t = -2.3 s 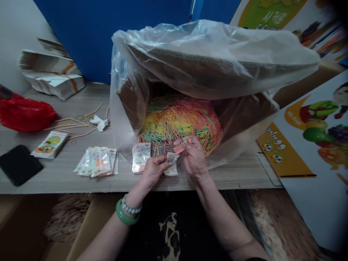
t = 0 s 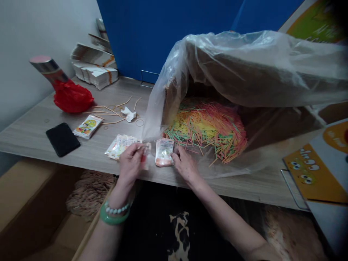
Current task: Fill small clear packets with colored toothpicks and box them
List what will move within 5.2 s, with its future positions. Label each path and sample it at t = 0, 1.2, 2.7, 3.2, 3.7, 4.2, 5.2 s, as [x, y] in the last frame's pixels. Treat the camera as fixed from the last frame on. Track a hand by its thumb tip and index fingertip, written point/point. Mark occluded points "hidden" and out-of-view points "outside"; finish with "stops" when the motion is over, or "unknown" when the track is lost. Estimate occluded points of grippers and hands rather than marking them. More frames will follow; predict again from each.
small clear printed packet: [144, 155] [131, 149] stops
small clear printed packet: [164, 152] [175, 148] [178, 160] [217, 158] [192, 155] [192, 159] [200, 159]
bunch of pink toothpicks: [143, 158] [132, 150] stops
bunch of green toothpicks: hidden hidden hidden hidden [215, 154] [222, 154] [210, 153]
left hand: [145, 148]/[147, 147] [172, 158]/[177, 159] [175, 157]/[175, 160] [209, 156]/[207, 159] [198, 158]/[191, 148] [199, 156]/[191, 159] [203, 157]/[197, 161]
right hand: [169, 154]/[170, 155] [185, 138]/[179, 140] unknown

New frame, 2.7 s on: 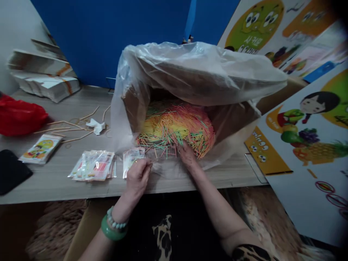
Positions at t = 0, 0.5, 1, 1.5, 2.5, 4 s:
small clear printed packet: [153, 167] [189, 158] [166, 159] [166, 163] [171, 162] [103, 161]
bunch of green toothpicks: hidden hidden [183, 155] [187, 155] [174, 157] hidden
left hand: [150, 165]/[150, 168] [183, 157]/[181, 160] [171, 161]/[165, 152] [172, 159]/[166, 163] [175, 159]/[172, 164] [102, 154]/[102, 150]

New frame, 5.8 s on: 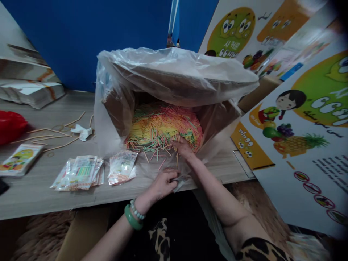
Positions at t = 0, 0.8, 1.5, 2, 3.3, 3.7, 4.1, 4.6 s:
small clear printed packet: [177, 181] [152, 174] [161, 185] [159, 185] [158, 184] [158, 184] [159, 185] [161, 186]
left hand: [175, 181]/[175, 186] [157, 170]/[155, 165] [155, 185]/[159, 187] stops
right hand: [172, 141]/[171, 142] [150, 167]/[145, 161] [164, 164]/[159, 164] [156, 153]/[153, 154] [156, 163]/[151, 154] [159, 159]/[154, 154] [157, 153]/[154, 154] unknown

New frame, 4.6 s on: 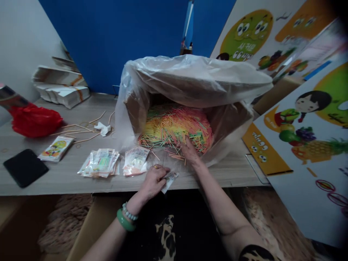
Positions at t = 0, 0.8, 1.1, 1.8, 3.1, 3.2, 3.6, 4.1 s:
small clear printed packet: [170, 181] [179, 162] [156, 154] [175, 151] [157, 156] [158, 157] [166, 162] [163, 162]
left hand: [163, 180]/[166, 183] [174, 169]/[176, 171] [161, 159]/[161, 154] [173, 161]/[181, 152] [161, 152]/[163, 153] [161, 153]/[160, 158] [170, 157]/[169, 160] [167, 163]/[164, 166]

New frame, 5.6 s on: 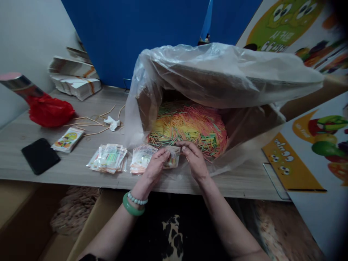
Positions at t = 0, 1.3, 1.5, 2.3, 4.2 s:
small clear printed packet: [171, 157] [104, 158] stops
small clear printed packet: [141, 159] [144, 158] [149, 159] [134, 162] [145, 157]
left hand: [173, 151]/[174, 152] [124, 157]/[126, 153] [142, 158]/[142, 150] [125, 169]/[130, 165] [156, 165]/[157, 164]
right hand: [181, 147]/[177, 145] [156, 155]/[154, 151] [158, 156]/[152, 158] [136, 173]/[131, 167] unknown

